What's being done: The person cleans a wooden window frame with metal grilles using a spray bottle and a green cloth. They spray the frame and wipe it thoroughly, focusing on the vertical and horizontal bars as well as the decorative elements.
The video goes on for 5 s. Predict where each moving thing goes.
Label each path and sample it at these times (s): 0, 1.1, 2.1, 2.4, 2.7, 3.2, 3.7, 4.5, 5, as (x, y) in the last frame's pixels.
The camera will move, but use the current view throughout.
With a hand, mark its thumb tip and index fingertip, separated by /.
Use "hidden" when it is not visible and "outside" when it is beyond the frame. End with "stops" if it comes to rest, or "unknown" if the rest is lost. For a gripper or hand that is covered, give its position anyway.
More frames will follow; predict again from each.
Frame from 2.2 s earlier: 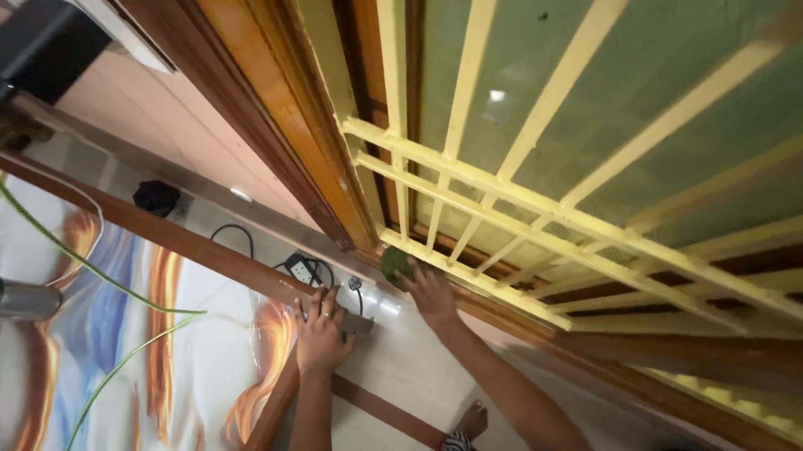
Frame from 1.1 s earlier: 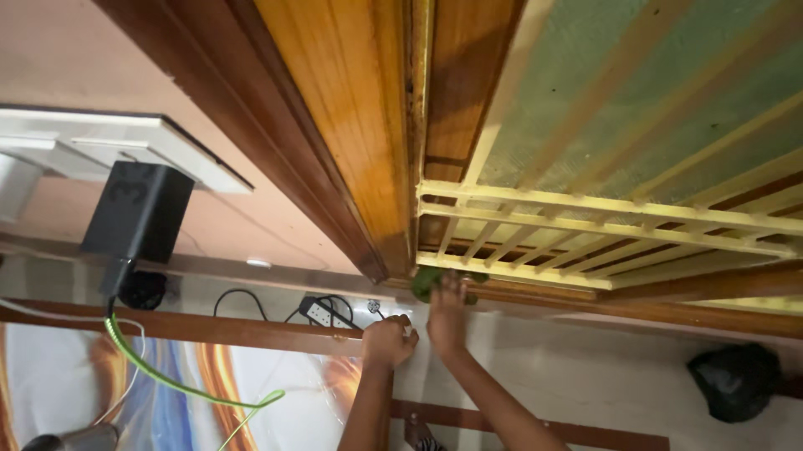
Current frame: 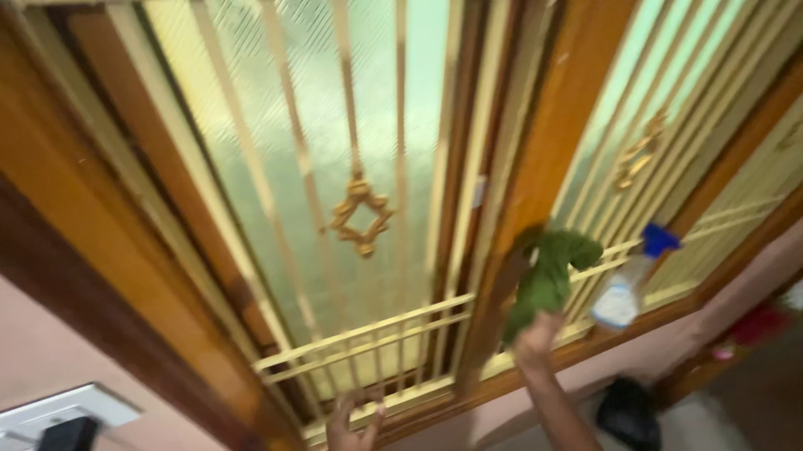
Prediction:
green cloth: (550, 276) outside outside outside outside outside outside outside outside
left hand: (381, 400)/(374, 395) outside outside outside outside outside outside outside outside
right hand: (527, 304)/(550, 267) outside outside outside outside outside outside outside (724, 22)/outside

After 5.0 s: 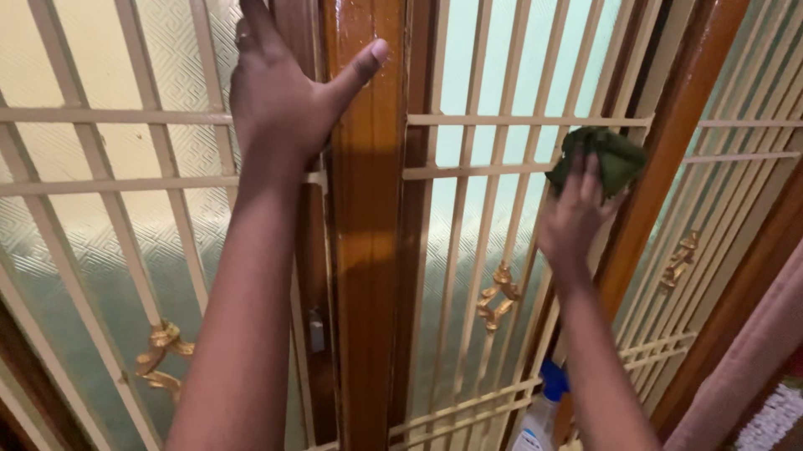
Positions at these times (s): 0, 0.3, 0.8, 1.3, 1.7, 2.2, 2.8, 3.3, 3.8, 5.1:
green cloth: (598, 160) (495, 170) (533, 175) (449, 192) (487, 149) (466, 151) (448, 224) (437, 225) (419, 414) outside
left hand: (382, 59)/outside (375, 62)/outside (385, 60)/outside (387, 60)/outside (389, 43)/outside (385, 51)/outside (380, 58)/outside (371, 50)/outside (402, 327)/(336, 299) (395, 412)/(336, 396)
right hand: (550, 194)/(576, 143) (465, 197)/(468, 168) (518, 207)/(522, 154) (450, 221)/(433, 190) (452, 161)/(498, 111) (439, 194)/(465, 141) (422, 251)/(445, 210) (427, 212)/(449, 198) (405, 411)/(418, 388) outside/(442, 424)

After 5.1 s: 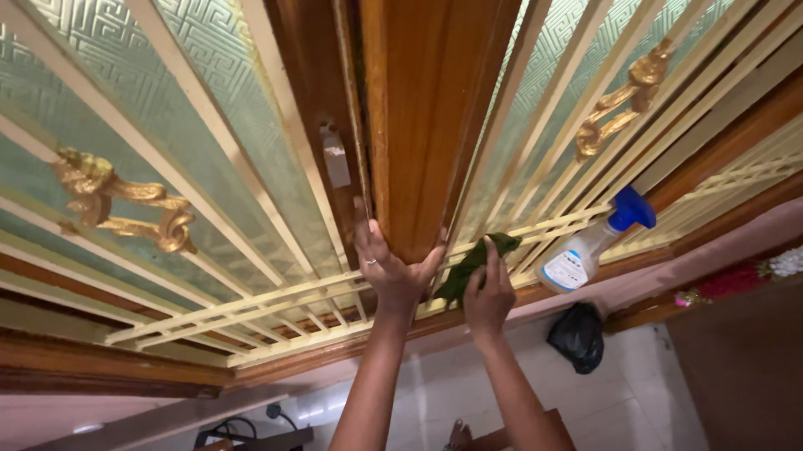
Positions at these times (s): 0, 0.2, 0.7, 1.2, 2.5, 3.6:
green cloth: (474, 267) (470, 267) (455, 289) (521, 214) (461, 276) (606, 274)
left hand: (444, 231)/(375, 222) (443, 229)/(376, 220) (443, 233)/(377, 222) (437, 235)/(370, 228) (405, 247)/(328, 255) (510, 267)/(483, 256)
right hand: (483, 268)/(490, 237) (473, 272)/(479, 243) (478, 275)/(488, 248) (480, 234)/(502, 213) (439, 285)/(447, 277) (639, 277)/(642, 262)

